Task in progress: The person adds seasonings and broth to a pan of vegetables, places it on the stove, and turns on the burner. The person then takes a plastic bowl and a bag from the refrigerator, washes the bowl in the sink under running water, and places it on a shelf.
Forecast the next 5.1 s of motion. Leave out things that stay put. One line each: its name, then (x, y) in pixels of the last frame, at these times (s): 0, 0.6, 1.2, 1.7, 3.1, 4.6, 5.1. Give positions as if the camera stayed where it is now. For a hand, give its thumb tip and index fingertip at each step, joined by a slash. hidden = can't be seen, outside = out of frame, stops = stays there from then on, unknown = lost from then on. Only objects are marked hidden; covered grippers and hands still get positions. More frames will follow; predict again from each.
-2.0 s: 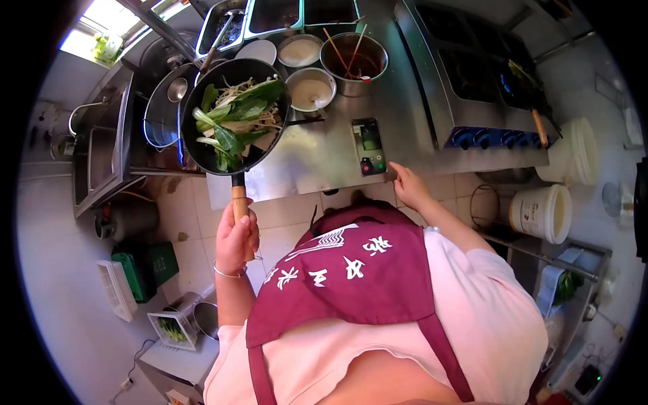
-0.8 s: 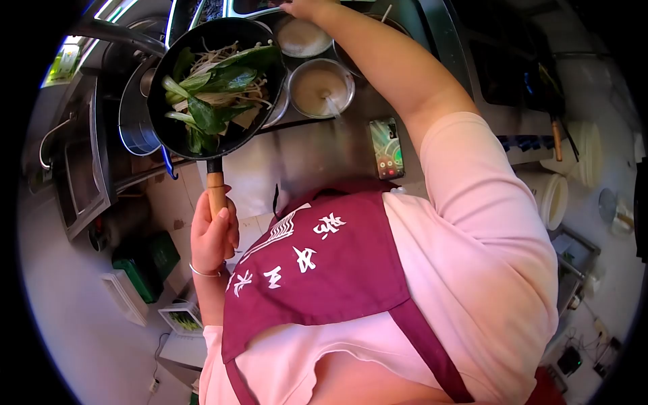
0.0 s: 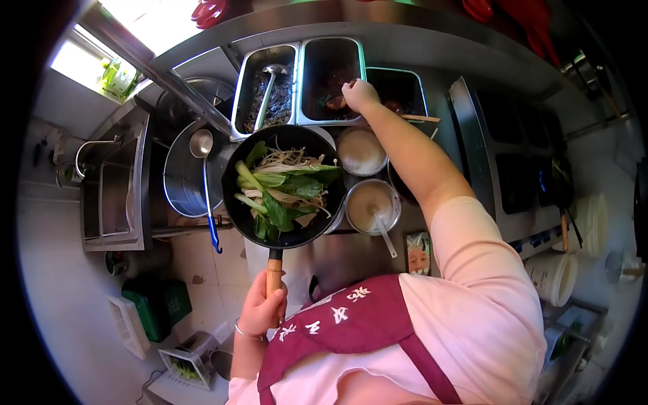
black pan of vegetables with wooden handle: (283, 187) (289, 189) (289, 190) (291, 194) (289, 193) (292, 186) (294, 176)
chili paste ladle with wooden handle: (336, 101) (339, 64) (340, 91) (327, 103) (327, 96) (336, 92) (336, 96)
left hand: (283, 292)/(283, 274) (282, 287)/(284, 272) (281, 290)/(283, 274) (281, 293)/(283, 277) (282, 292)/(284, 276) (283, 288)/(285, 272) (286, 277)/(288, 263)
right hand: (347, 81)/(351, 82) (342, 73)/(344, 74) (348, 97)/(346, 96) (334, 105)/(332, 104) (331, 97)/(337, 99) (365, 77)/(358, 84) (363, 76)/(356, 83)

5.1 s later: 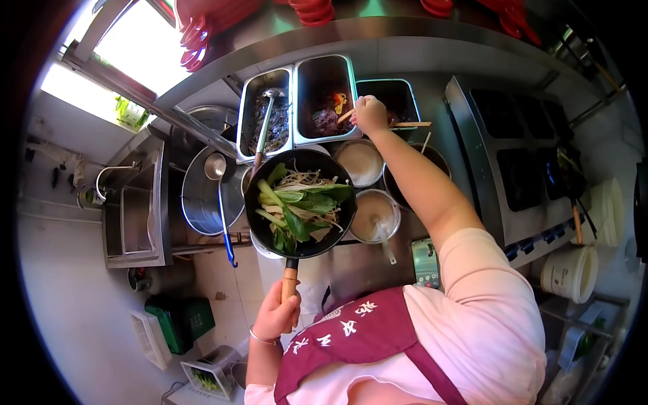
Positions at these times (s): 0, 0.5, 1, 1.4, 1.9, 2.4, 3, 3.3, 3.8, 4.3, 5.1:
black pan of vegetables with wooden handle: (300, 205) (299, 206) (301, 172) (303, 164) (310, 169) (307, 170) (285, 188) (270, 216) (288, 221) (293, 224) (301, 228)
chili paste ladle with wooden handle: (336, 120) (333, 123) (328, 102) (289, 122) (302, 149) (303, 140) (322, 119) (344, 144) stops
small plastic seasoning spoon: (386, 243) (386, 243) (386, 243) (386, 243) (386, 243) (386, 243) (386, 243) (386, 241) (385, 238) (385, 228) (392, 215)
left hand: (296, 298)/(298, 284) (293, 299)/(296, 286) (289, 259)/(296, 248) (300, 248)/(303, 238) (306, 257)/(308, 243) (306, 255)/(307, 240) (290, 274)/(290, 259) (282, 306)/(282, 290) (293, 306)/(296, 291) unknown
right hand: (361, 97)/(356, 105) (361, 101)/(354, 108) (362, 76)/(355, 84) (347, 155)/(337, 142) (366, 186)/(356, 178) (373, 142)/(361, 140) (345, 104)/(342, 110) (359, 130)/(363, 118) (391, 253)/(388, 244) (401, 223)/(394, 223) (425, 215)/(417, 213)

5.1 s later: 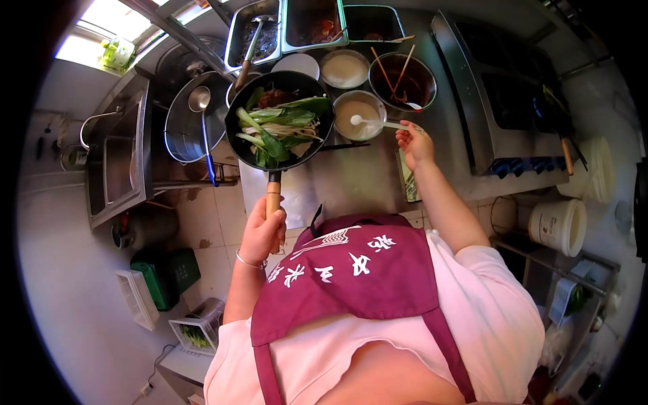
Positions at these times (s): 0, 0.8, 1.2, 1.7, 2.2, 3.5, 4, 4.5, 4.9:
small plastic seasoning spoon: (377, 123) (312, 135) (366, 126) (366, 129) (364, 131) (311, 118) (345, 73) (360, 70) (349, 67)
right hand: (412, 124)/(403, 122) (359, 145)/(348, 138) (391, 126)/(384, 123) (400, 128)/(391, 127) (384, 128)/(377, 127) (358, 136)/(346, 132) (357, 71)/(353, 71) (395, 71)/(386, 70) (396, 69)/(384, 67)

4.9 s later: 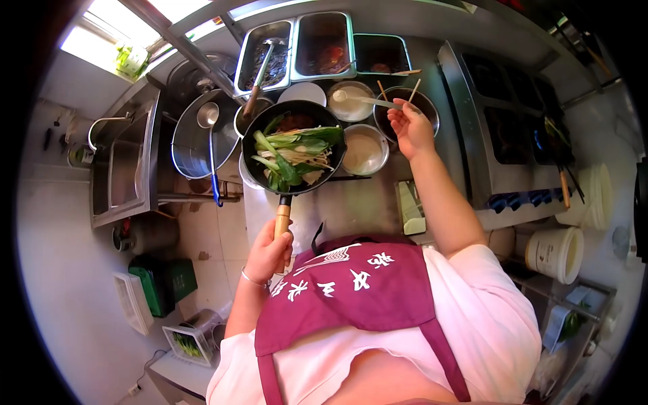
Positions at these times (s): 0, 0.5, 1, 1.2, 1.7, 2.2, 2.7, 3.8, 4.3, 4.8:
black pan of vegetables with wooden handle: (294, 148) (289, 153) (268, 177) (255, 181) (262, 177) (268, 172) (276, 170) (195, 206) (192, 251) (197, 240)
small plastic seasoning spoon: (364, 99) (322, 115) (324, 103) (316, 115) (322, 116) (317, 113) (355, 121) (386, 168) stops
long steel ladle with blue handle: (211, 150) (211, 150) (211, 150) (211, 150) (211, 150) (211, 150) (211, 150) (211, 150) (226, 142) (231, 140)
left hand: (288, 235)/(292, 223) (284, 243)/(288, 230) (276, 270)/(277, 255) (269, 271)/(270, 257) (273, 267)/(275, 253) (276, 261)/(278, 249) (280, 263)/(283, 249) (223, 280)/(224, 267) (221, 307)/(222, 299) (225, 292)/(226, 284)
right hand: (407, 104)/(396, 101) (371, 120)/(359, 115) (333, 103)/(329, 101) (328, 109)/(322, 110) (353, 113)/(345, 113) (365, 109)/(350, 107) (405, 139)/(393, 130) (300, 220)/(293, 213) (243, 179)/(249, 188) (264, 168)/(269, 160)

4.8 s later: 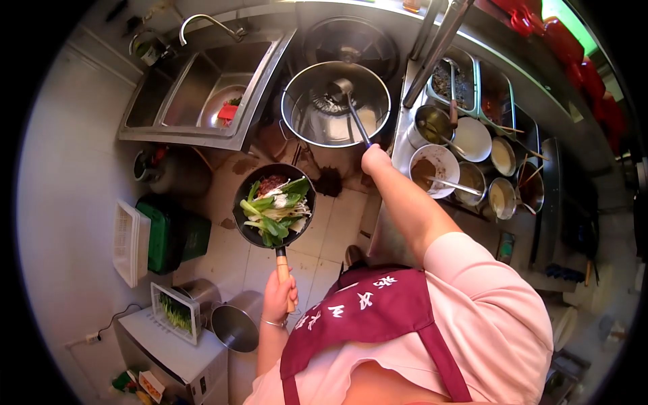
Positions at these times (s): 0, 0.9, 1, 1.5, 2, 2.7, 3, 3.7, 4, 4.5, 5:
black pan of vegetables with wooden handle: (274, 207) (301, 169) (303, 165) (320, 138) (331, 131) (330, 133) (328, 133) (326, 133) (324, 133) stops
long steel ladle with blue handle: (354, 115) (354, 125) (356, 126) (385, 130) (395, 141) (396, 149) (397, 149) (395, 151) (396, 151) (397, 149) (402, 143)
left hand: (290, 280)/(291, 271) (309, 229)/(305, 225) (311, 224)/(308, 221) (329, 189)/(325, 188) (338, 186)/(335, 182) (337, 186)/(333, 186) (336, 189)/(333, 185) (334, 188)/(331, 188) (331, 187)/(329, 186) stops
right hand: (369, 159)/(375, 154) (380, 159)/(383, 163) (389, 162)/(393, 166) (449, 185)/(441, 186) (468, 211)/(458, 207) (472, 228)/(465, 218) (474, 230)/(468, 220) (475, 236)/(470, 225) (476, 237)/(472, 227) (477, 237)/(473, 223) (480, 232)/(479, 214)

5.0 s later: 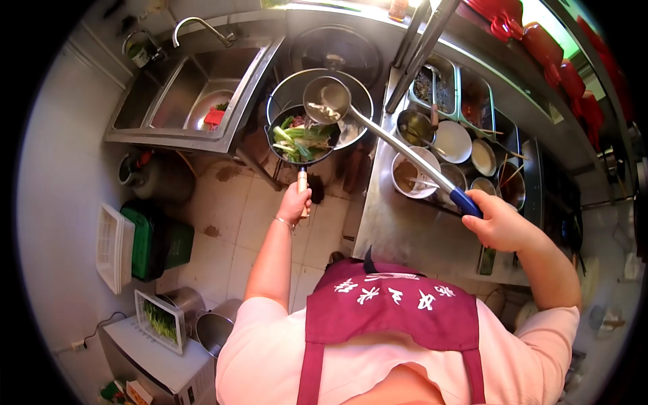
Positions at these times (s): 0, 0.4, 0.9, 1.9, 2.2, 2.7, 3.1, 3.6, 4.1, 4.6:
black pan of vegetables with wooden handle: (304, 137) (305, 133) (305, 140) (298, 147) (282, 164) (318, 157) (480, 190) (564, 214) (572, 203) (571, 204)
long steel ladle with blue handle: (387, 139) (385, 133) (381, 143) (362, 122) (336, 131) (340, 108) stops
left hand: (311, 190)/(309, 187) (312, 187)/(310, 183) (312, 193)/(310, 189) (303, 208)/(301, 201) (286, 236)/(285, 228) (305, 251)/(303, 238) (438, 266)/(438, 251) (534, 249)/(533, 241) (554, 230)/(552, 227) (555, 230)/(552, 229)
right hand: (466, 221)/(463, 206) (468, 217)/(466, 196) (468, 226)/(469, 202) (394, 163)/(398, 170) (347, 171)/(347, 175) (368, 199)/(362, 201) (457, 318)/(450, 318) (483, 338)/(480, 337) (501, 334)/(498, 334) (515, 319)/(513, 318)

